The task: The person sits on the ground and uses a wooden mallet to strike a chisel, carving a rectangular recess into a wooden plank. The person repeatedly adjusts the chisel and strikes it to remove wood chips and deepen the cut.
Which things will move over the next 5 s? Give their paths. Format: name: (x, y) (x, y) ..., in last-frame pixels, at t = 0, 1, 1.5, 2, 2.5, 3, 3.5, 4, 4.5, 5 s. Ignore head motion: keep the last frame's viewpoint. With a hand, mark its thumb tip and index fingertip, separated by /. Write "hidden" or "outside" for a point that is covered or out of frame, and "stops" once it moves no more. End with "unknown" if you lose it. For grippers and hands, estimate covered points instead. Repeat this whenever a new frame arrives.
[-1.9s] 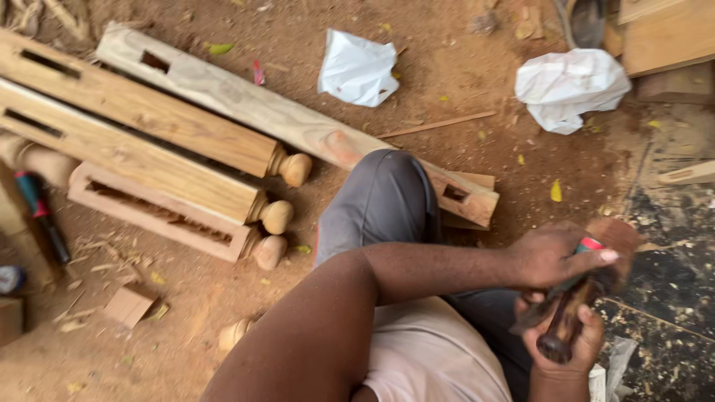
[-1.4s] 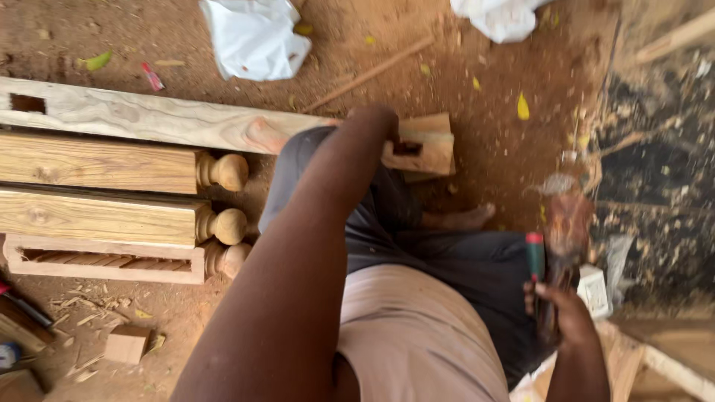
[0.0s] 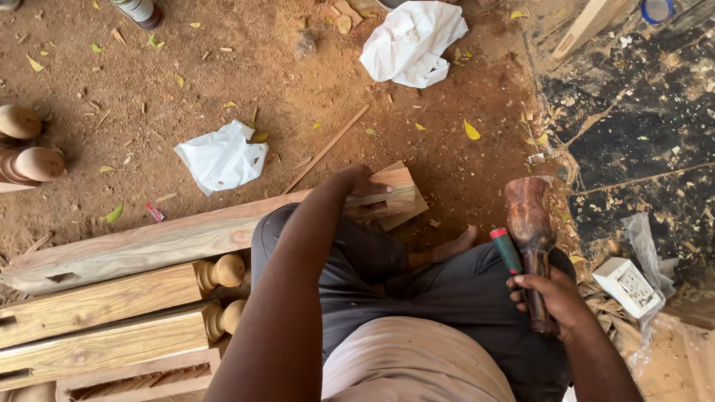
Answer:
wooden mallet: (533, 240) (525, 242) (513, 236) (497, 238) (496, 238) stops
chisel with green and red handle: (512, 262) (504, 260) (494, 259) (381, 170) (379, 156) (367, 186) (360, 190) (396, 169) stops
long pale wooden plank with mortises: (218, 232) (238, 229) (245, 227) stops
left hand: (390, 192)/(371, 177) (393, 219)/(386, 206) (484, 255)/(490, 237) (390, 167)/(391, 159) (393, 160)/(385, 144) (378, 187)/(370, 182) (373, 194)/(363, 179) (406, 176)/(399, 163) (422, 180)/(400, 179) (422, 176)/(405, 174)
right hand: (520, 278)/(517, 273) (516, 273)/(512, 265) (506, 281)/(499, 266) (496, 278)/(491, 264) (497, 279)/(494, 265) (495, 278)/(492, 266) (498, 278)/(494, 266) (500, 280)/(497, 267) (495, 273)/(492, 262) (494, 273)/(491, 262)

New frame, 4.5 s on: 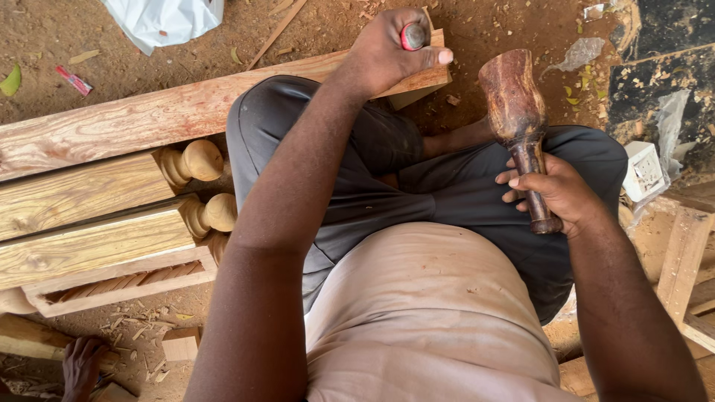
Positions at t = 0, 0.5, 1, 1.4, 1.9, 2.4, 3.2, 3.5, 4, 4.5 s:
wooden mallet: (521, 132) (520, 133) (520, 130) (491, 94) (556, 59) (651, 23) (436, 72) outside (451, 67) outside
chisel with green and red handle: (412, 42) (413, 40) (401, 36) (399, 43) (400, 44) (401, 43) (384, 52) (393, 43) (379, 39) (382, 40)
left hand: (446, 57)/(412, 53) (448, 52)/(420, 44) (428, 41)/(412, 38) (428, 47)/(403, 41) (431, 54)/(404, 55) (434, 54)/(409, 55) (423, 59)/(413, 50) (427, 55)/(399, 60) (416, 54)/(394, 41) (413, 52)/(389, 56)
right hand: (517, 183)/(512, 165) (515, 182)/(510, 164) (511, 188)/(511, 162) (470, 160)/(483, 137) (533, 132)/(516, 107) (595, 131)/(562, 89) (485, 120)/(478, 105) (651, 109)/(616, 108) (473, 105)/(480, 113) (557, 96)/(549, 84)

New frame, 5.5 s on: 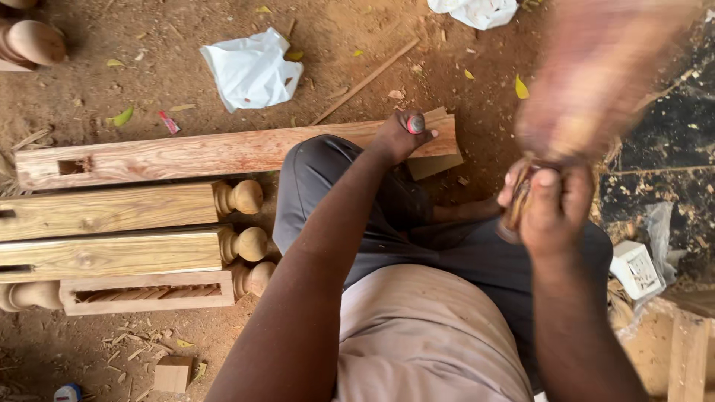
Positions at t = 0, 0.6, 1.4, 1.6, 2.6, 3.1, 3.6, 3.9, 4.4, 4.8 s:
wooden mallet: (581, 100) (705, 131) (455, 149) (539, 210) (585, 213) (588, 210) stops
chisel with green and red handle: (412, 126) (411, 123) (409, 131) (416, 135) (368, 131) (366, 130) (402, 137) (452, 103) (410, 130) (414, 135)
left hand: (433, 134)/(416, 134) (433, 130)/(415, 131) (427, 137)/(419, 127) (429, 146)/(420, 138) (384, 145)/(397, 140) (388, 146)/(388, 134) (417, 156)/(424, 144) (471, 109)/(477, 75) (429, 143)/(426, 130) (426, 147)/(431, 138)
right hand: (536, 178)/(524, 171) (639, 181)/(611, 150) (477, 185)/(480, 195) (541, 240)/(536, 244) (561, 247)/(563, 249) (560, 246)/(562, 249) (562, 241)/(566, 244) (561, 241)/(566, 244) (561, 236)/(565, 239) (562, 235)/(566, 238)

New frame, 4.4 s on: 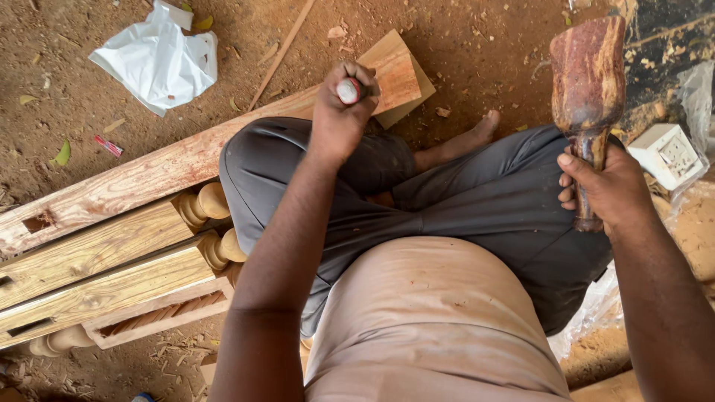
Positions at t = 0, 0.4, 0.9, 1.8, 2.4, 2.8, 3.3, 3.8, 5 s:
wooden mallet: (588, 108) (589, 109) (589, 115) (588, 118) (415, 109) (406, 100) (422, 85) (429, 94) (421, 75)
chisel with green and red handle: (350, 93) (359, 95) (357, 94) (357, 85) (368, 83) (374, 82) (382, 81) (386, 71) (384, 71)
left hand: (378, 100)/(368, 88) (378, 103)/(378, 94) (380, 99)/(376, 91) (382, 91)/(377, 86) (385, 91)/(382, 83) (392, 90)/(389, 73) (402, 91)/(402, 62) (402, 89)/(403, 66) (405, 93)/(408, 69)
right hand: (562, 157)/(569, 157) (563, 155)/(569, 155) (562, 157)/(568, 156) (562, 156)/(567, 158) (448, 153)/(468, 131) (437, 144)/(465, 128) (448, 135)/(456, 124) (443, 147)/(450, 136) (445, 159)/(442, 141)

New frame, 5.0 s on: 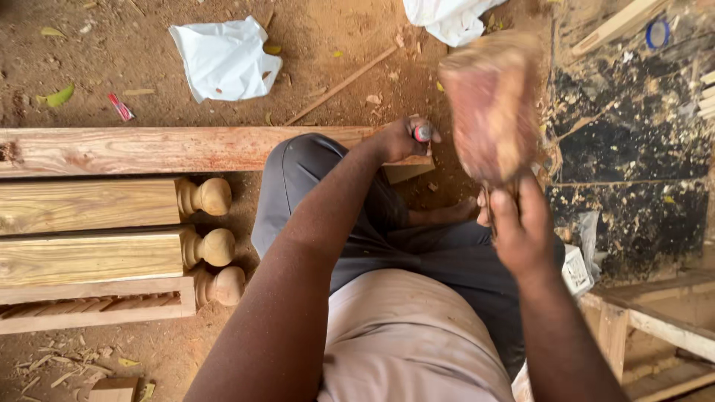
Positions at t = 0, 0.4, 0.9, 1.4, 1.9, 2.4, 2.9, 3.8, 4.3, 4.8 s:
wooden mallet: (495, 132) (497, 133) (514, 197) (512, 240) (511, 234) (511, 233) (509, 219) (523, 149) (540, 135) (520, 133)
chisel with green and red handle: (420, 134) (421, 129) (425, 127) (422, 107) (426, 111) (427, 107) (438, 124) (428, 113) (430, 114) (435, 113)
left hand: (430, 155)/(438, 139) (430, 155)/(438, 137) (423, 138)/(427, 121) (442, 123)/(436, 111) (444, 123)/(437, 115) (448, 119)/(440, 114) (454, 140)/(451, 130) (448, 126)/(445, 120) stops
right hand: (495, 193)/(488, 182) (495, 193)/(485, 182) (519, 240)/(507, 234) (517, 270)/(515, 273) (513, 265)/(515, 269) (513, 261)/(515, 268) (516, 245)/(511, 248) (532, 203)/(516, 199) (541, 193)/(525, 183) (517, 175)/(509, 168)

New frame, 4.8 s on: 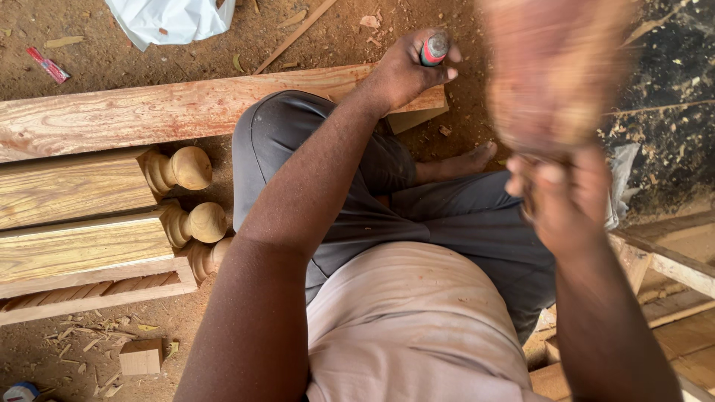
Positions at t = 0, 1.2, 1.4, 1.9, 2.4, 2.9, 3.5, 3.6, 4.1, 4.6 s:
wooden mallet: (550, 95) (471, 95) (490, 84) (520, 170) (526, 185) (523, 175) (521, 174) (520, 172) (452, 104) (478, 106)
chisel with green and red handle: (432, 53) (426, 80) (428, 69) (414, 69) (409, 63) (393, 66) (398, 73) (398, 73) hidden hidden
left hand: (453, 74)/(452, 60) (446, 103)/(454, 69) (438, 105)/(450, 78) (418, 99)/(429, 60) (419, 86)/(423, 66) (404, 84)/(412, 70) (405, 90)/(418, 77) (404, 91)/(417, 78) (386, 86)/(392, 71) (409, 74)/(418, 56)
right hand: (541, 158)/(529, 141) (500, 152)/(496, 155) (505, 151)/(493, 146) (533, 223)/(526, 215) (523, 225)/(523, 224) (519, 217)/(523, 213) (516, 213)/(521, 212) (517, 212)/(521, 211) (471, 161)/(497, 124) (495, 159)/(515, 136)

